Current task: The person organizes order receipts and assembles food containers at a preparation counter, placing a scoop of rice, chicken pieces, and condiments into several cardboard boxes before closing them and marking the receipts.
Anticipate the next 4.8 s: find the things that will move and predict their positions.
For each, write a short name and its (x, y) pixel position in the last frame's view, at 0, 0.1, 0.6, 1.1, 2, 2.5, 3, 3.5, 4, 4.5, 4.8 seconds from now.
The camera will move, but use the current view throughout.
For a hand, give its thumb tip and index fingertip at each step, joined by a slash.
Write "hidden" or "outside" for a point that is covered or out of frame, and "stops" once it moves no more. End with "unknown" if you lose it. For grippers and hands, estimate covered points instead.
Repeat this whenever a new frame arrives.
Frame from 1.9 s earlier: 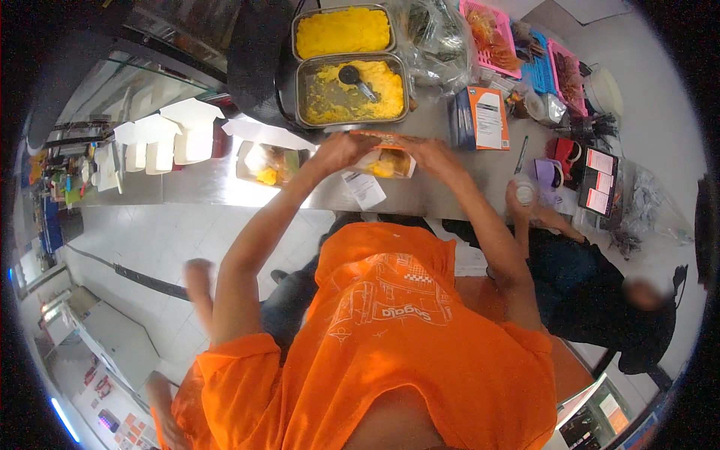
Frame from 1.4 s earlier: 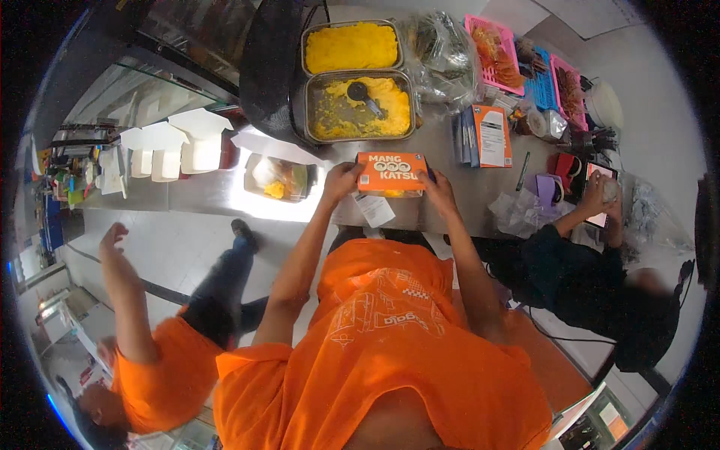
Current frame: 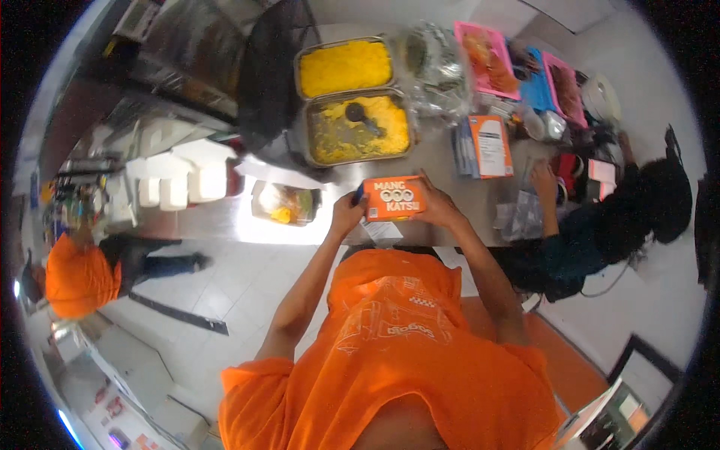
purple tape dispenser: (549, 192) (549, 192) (549, 192) (549, 192) (549, 192) (531, 178) (513, 166) stops
left hand: (368, 191)/(366, 198) (367, 193)/(368, 199) (364, 195)/(366, 201) (374, 212)/(377, 179) (380, 217)/(386, 206) (381, 223)/(387, 210) (382, 223)/(388, 209) (382, 220)/(389, 207) (383, 217)/(391, 205) (389, 214)/(386, 199) (396, 210)/(390, 197)
right hand: (412, 217)/(409, 179) (411, 216)/(406, 179) (409, 218)/(404, 180) (419, 217)/(403, 181) (520, 161)/(526, 153) (540, 165)/(547, 162) (505, 153)/(514, 145) (512, 168)/(508, 172) (505, 190)/(506, 195) (395, 210)/(397, 218) (403, 209)/(406, 215)

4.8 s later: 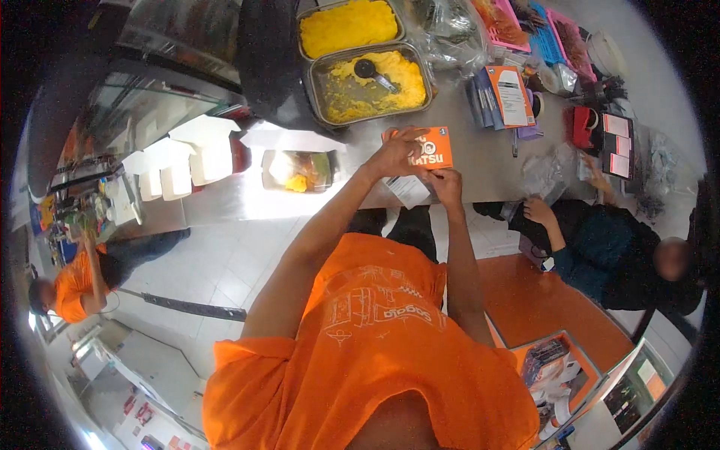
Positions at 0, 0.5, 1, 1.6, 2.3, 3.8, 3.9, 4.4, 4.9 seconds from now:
orange Mang Katsu food box: (298, 169) (299, 172) (300, 166) (302, 168) (309, 168) (324, 175) (321, 176) (320, 177) (321, 170)
left hand: (419, 167)/(413, 154) (274, 134)/(266, 121) (266, 150)/(265, 143) (292, 192)/(288, 164) (295, 192)/(294, 167) (301, 190)/(299, 191) (295, 190)/(285, 183) (320, 202)/(314, 187) (329, 189)/(318, 179)
right hand: (425, 166)/(429, 173) (311, 164)/(310, 131) (326, 170)/(322, 162) (311, 174)/(301, 152) (326, 177)/(307, 152) (336, 162)/(345, 162) (336, 164)/(342, 157) (361, 191)/(356, 177) (543, 124)/(545, 124)

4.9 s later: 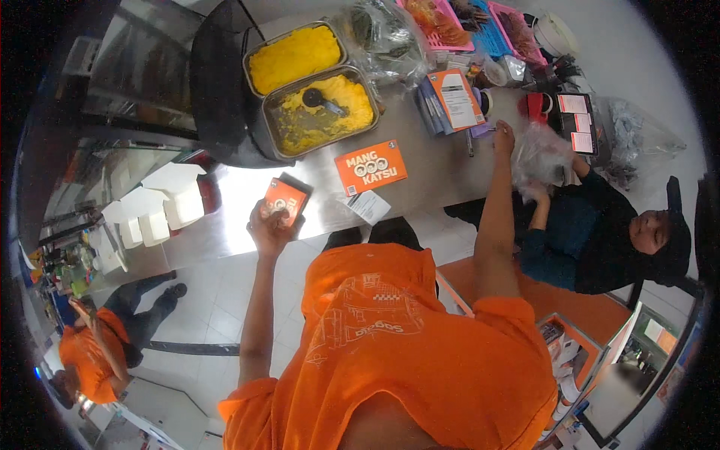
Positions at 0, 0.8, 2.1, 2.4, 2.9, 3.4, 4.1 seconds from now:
white paper order receipt: (368, 206) (368, 206) (354, 224) (377, 202) (371, 170) (371, 165) (376, 169)
left hand: (294, 220)/(283, 212) (295, 221)/(281, 216) (363, 214)/(361, 214) (374, 196)/(373, 189) (366, 165)/(360, 154) (367, 156)/(368, 151) (385, 199)/(380, 168)
right hand: (494, 118)/(497, 117) (413, 168)/(410, 171) (370, 213)/(369, 214) (484, 123)/(491, 122) (481, 136)/(477, 138) (381, 160)/(394, 148) (490, 129)/(482, 130)

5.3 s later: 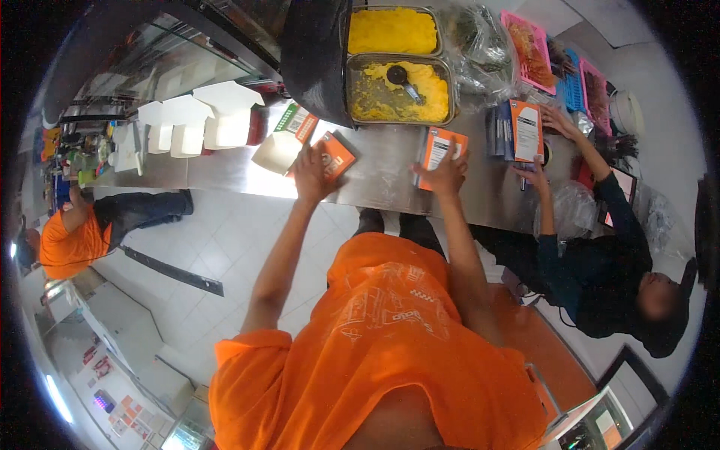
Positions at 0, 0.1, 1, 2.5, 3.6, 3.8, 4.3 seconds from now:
orange Mang Katsu food box: (442, 159) (440, 165) (476, 159) (465, 166) (527, 184) stops
orange Mang Katsu food box: (331, 159) (333, 158) (452, 169) (475, 171) (500, 186) (506, 179) (506, 179)
white paper order receipt: (441, 155) (437, 160) (472, 159) (467, 165) (526, 187) stops
left hand: (349, 171)/(329, 135) (344, 174)/(325, 137) (259, 153)/(236, 160) (440, 145)/(432, 154) (415, 172)/(419, 167) (332, 206)/(337, 201) (295, 263)/(298, 263)
right hand: (422, 165)/(459, 139) (422, 175)/(455, 144) (450, 164)/(489, 144) (516, 185)/(511, 179) (528, 167)/(528, 161) (436, 147)/(431, 142) (316, 152)/(322, 158)

